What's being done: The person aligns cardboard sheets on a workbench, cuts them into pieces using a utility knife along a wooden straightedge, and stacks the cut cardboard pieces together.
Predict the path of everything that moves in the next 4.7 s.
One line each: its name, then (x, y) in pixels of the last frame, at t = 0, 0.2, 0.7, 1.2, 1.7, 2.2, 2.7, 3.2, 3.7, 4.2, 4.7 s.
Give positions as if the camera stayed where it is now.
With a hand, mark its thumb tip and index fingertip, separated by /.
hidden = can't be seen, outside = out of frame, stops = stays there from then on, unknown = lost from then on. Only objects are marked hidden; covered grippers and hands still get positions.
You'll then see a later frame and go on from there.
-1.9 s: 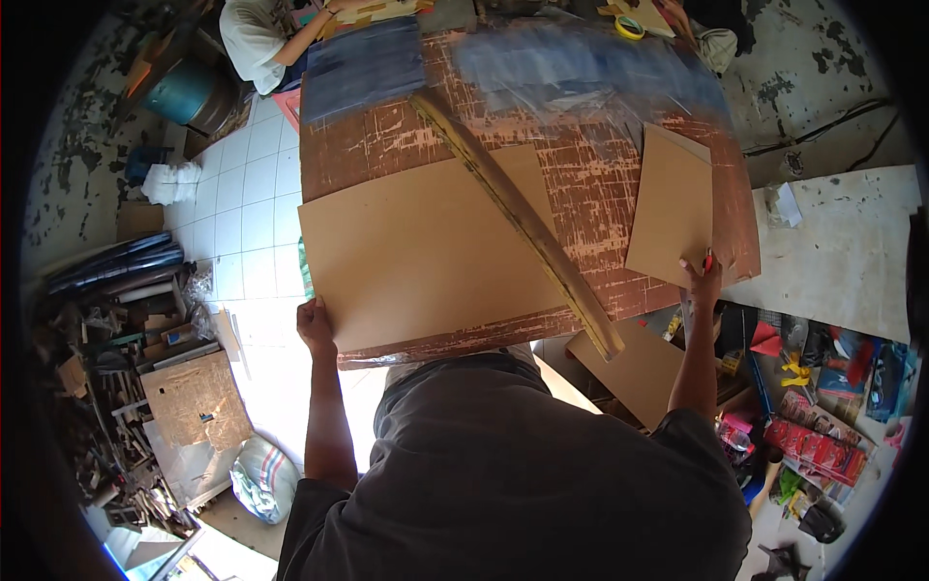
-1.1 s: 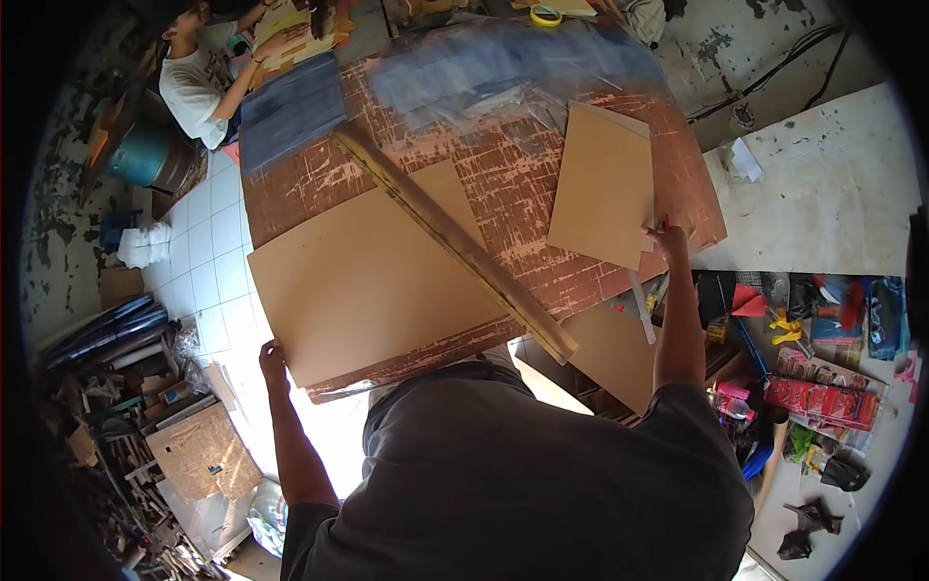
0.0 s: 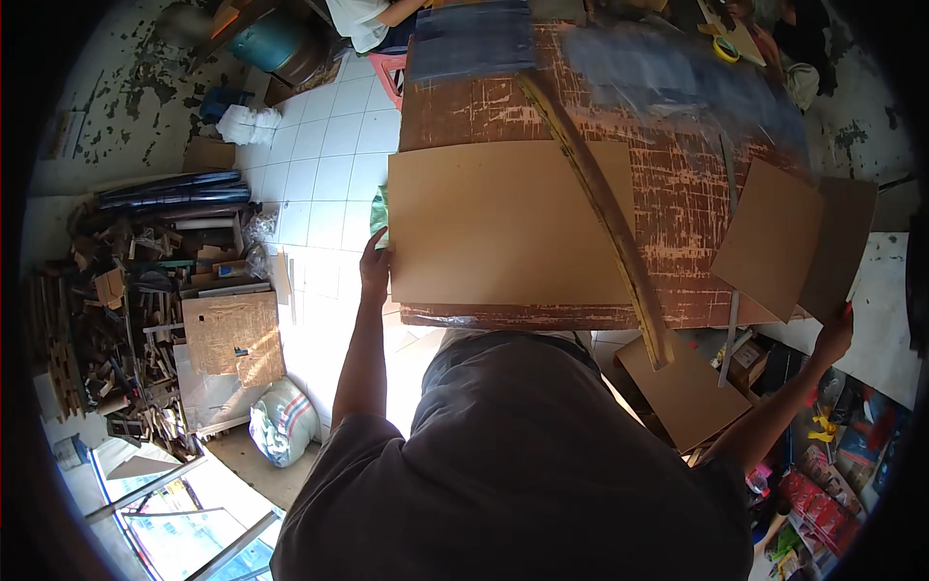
grey-brown cardboard template sheet: (838, 247) (851, 237) (518, 197) (461, 223) (457, 223) (455, 225) (456, 223) (452, 224) (450, 224) (453, 226) (457, 227)
large brown cardboard sheet: (511, 222) (501, 223) (483, 222) stops
small tan cardboard piece: (769, 238) (748, 235) stops
red utility knife: (843, 311) (856, 319) (589, 276) (532, 276) (529, 279) (526, 280) (531, 277) (528, 278) (527, 278) (526, 155) (517, 144)
left hand: (392, 246)/(388, 231) (395, 248)/(389, 226) (404, 262)/(405, 247) (412, 265)/(408, 245) (411, 266)/(410, 248) (409, 268)/(406, 248) (403, 268)/(405, 248) (401, 270)/(402, 249) (402, 269)/(403, 249) (398, 183)/(389, 166) (408, 178)/(401, 158)
right hand: (840, 303)/(847, 301) (847, 309)/(857, 314) (566, 270)/(573, 273) (510, 274)/(529, 278) (506, 283)/(526, 262) (507, 284)/(524, 262) (516, 284)/(527, 265) (513, 286)/(522, 267) (509, 286)/(521, 266) (513, 157)/(519, 146) (501, 150)/(506, 141)

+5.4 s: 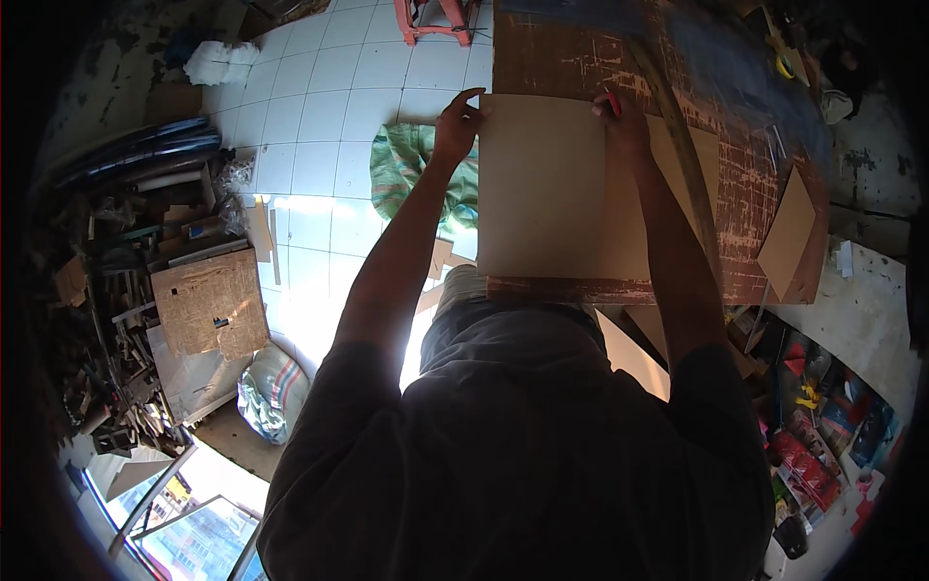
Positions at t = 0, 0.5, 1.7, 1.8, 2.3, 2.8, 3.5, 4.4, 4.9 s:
red utility knife: (613, 103) (618, 103) (630, 101) (631, 98) (624, 102) (612, 102) (605, 98) (717, 271) (716, 294)
left hand: (488, 111)/(483, 93) (487, 110)/(482, 92) (486, 260)/(486, 261) (486, 257)/(487, 252) (482, 257)/(484, 237) (475, 259)/(476, 237) (476, 254)/(471, 234) (579, 175)/(586, 151) (576, 166)/(576, 149)
right hand: (596, 107)/(600, 100) (597, 107)/(604, 99) (606, 105)/(612, 100) (607, 102)/(612, 99) (603, 105)/(607, 100) (595, 105)/(600, 99) (590, 101)/(596, 94) (704, 272)/(721, 265) (700, 297)/(715, 291)

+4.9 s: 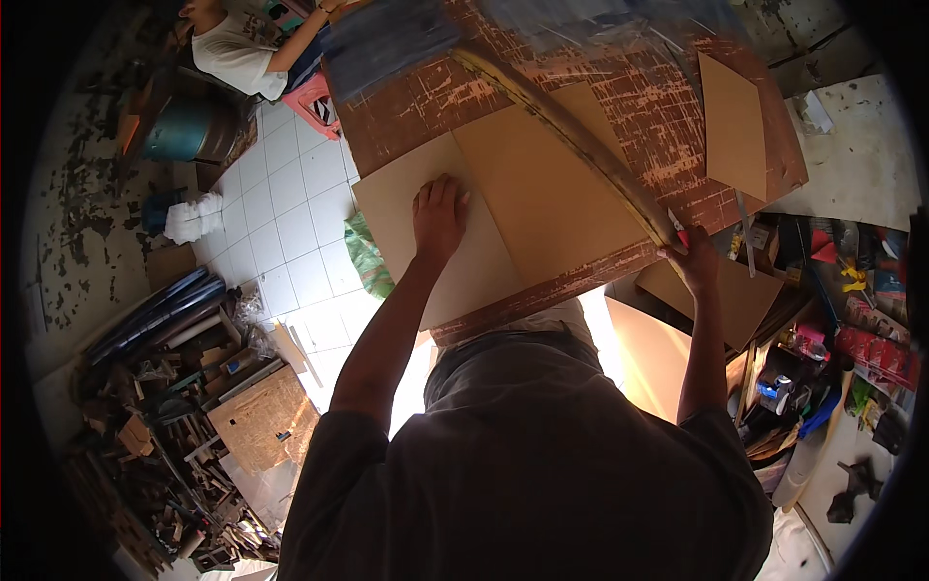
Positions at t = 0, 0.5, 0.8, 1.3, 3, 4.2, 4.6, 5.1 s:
long wooden straightedge: (584, 139) (553, 196) (504, 222) (487, 229) (471, 208) stops
red utility knife: (682, 237) (612, 316) (573, 332) (550, 332) (533, 275) stops
left hand: (465, 197)/(458, 181) (464, 191)/(460, 176) (465, 186)/(459, 168) (480, 199)/(485, 176) (476, 197)/(478, 177) (478, 199)/(454, 163) stops
right hand: (666, 248)/(681, 234) (597, 306)/(605, 312) (554, 324)/(568, 331) (535, 325)/(547, 327) (519, 276)/(534, 270) stops

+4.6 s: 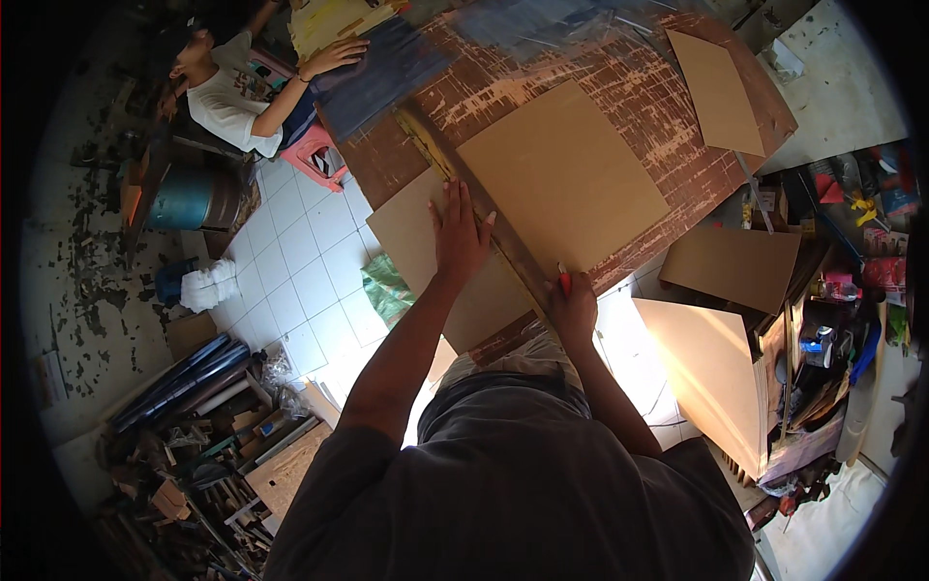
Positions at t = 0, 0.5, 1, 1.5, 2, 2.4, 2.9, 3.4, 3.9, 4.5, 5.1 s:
long wooden straightedge: (489, 216) (491, 218) (489, 218) (491, 224) (495, 233) (497, 233) (497, 232) (510, 243) (512, 234) stops
red utility knife: (565, 280) (563, 282) (562, 283) (561, 285) (571, 298) (569, 296) (569, 292) (587, 272) (487, 155) (474, 158) (544, 256)
left hand: (491, 215)/(460, 184) (489, 216)/(458, 185) (490, 216)/(459, 185) (489, 215)/(461, 184) (487, 213)/(459, 182) (486, 213)/(458, 182) (487, 213)/(458, 181) (505, 255)/(461, 181) (511, 252)/(468, 183) unknown
right hand: (550, 285)/(565, 280) (549, 286)/(564, 281) (547, 286)/(564, 285) (549, 287)/(563, 282) (559, 300)/(572, 286) (557, 299)/(567, 293) (558, 298)/(567, 291) (567, 277)/(579, 271) (482, 166)/(501, 169) (468, 159)/(485, 166) (541, 265)/(556, 265)

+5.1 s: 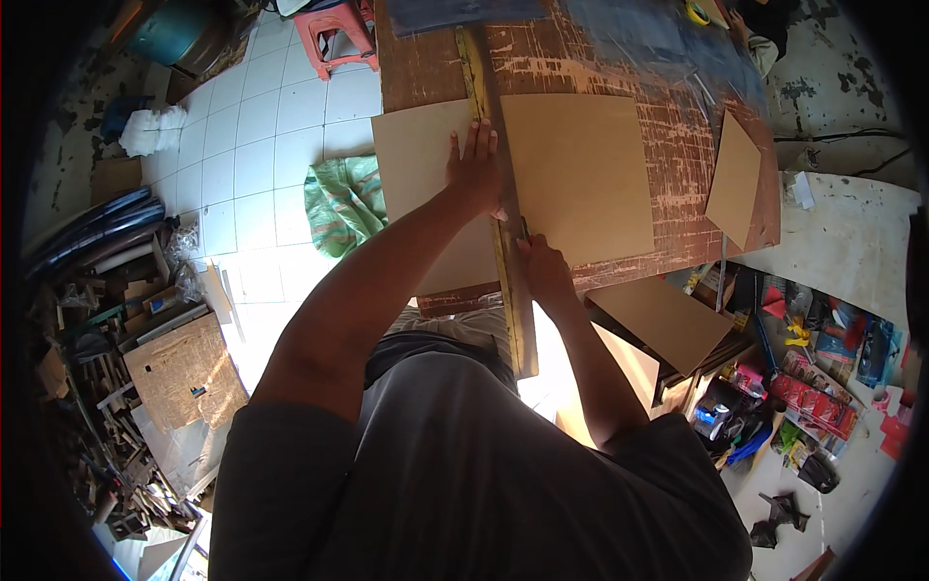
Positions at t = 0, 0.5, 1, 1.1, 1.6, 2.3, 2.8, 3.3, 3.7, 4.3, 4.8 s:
red utility knife: (525, 234) (554, 245) (506, 107) (503, 109) (514, 162) (550, 199) (503, 112) (519, 193) (537, 307) (512, 103) (505, 112)
right hand: (521, 241)/(531, 248) (544, 256)/(559, 263) (498, 110)/(512, 121) (493, 109)/(507, 124) (513, 168)/(522, 179) (544, 208)/(554, 220) (493, 114)/(505, 127) (515, 200)/(525, 208) (536, 310)/(547, 317) (506, 112)/(519, 121) (500, 120)/(507, 127)

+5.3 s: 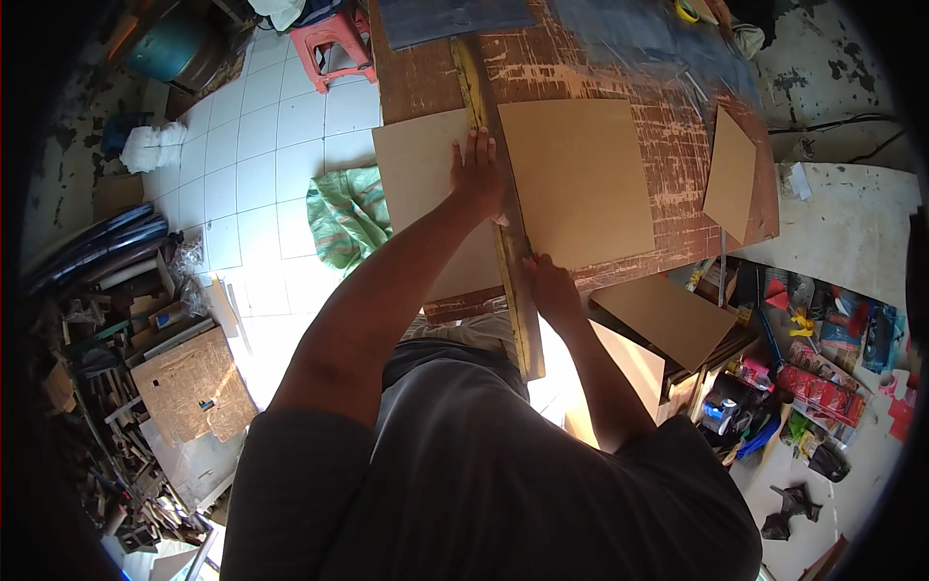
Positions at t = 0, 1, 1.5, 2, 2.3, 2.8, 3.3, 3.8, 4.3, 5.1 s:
grey-brown cardboard template sheet: (443, 203) (443, 203) (443, 203) (443, 203) (449, 202) (440, 204) (437, 203) (549, 192) (513, 215) (535, 186)
small tan cardboard piece: hidden hidden hidden hidden hidden hidden (523, 191) (694, 187) (733, 179) (733, 179)
long wooden straightedge: (508, 202) (507, 202) (507, 203) (505, 203) (517, 204) (602, 162) (612, 169) (612, 169) (612, 169) (607, 153)
red utility knife: (533, 254) (500, 113) (537, 286) (552, 303) (575, 307) (677, 254) (654, 209) (742, 204) (727, 177) (659, 191)
left hand: (499, 222)/(489, 140) (499, 223)/(488, 140) (499, 221)/(488, 139) (480, 173)/(460, 134) (395, 209)/(371, 213) (395, 225)/(390, 236) (402, 240)/(407, 233) (515, 213)/(520, 210) (482, 238)/(487, 241) (515, 211)/(479, 198)
right hand: (529, 260)/(537, 265) (492, 113)/(504, 127) (535, 293)/(546, 298) (533, 314)/(544, 311) (554, 307)/(561, 321) (664, 246)/(669, 259) (643, 209)/(638, 211) (728, 203)/(726, 200) (717, 176)/(715, 178) (645, 213)/(657, 192)

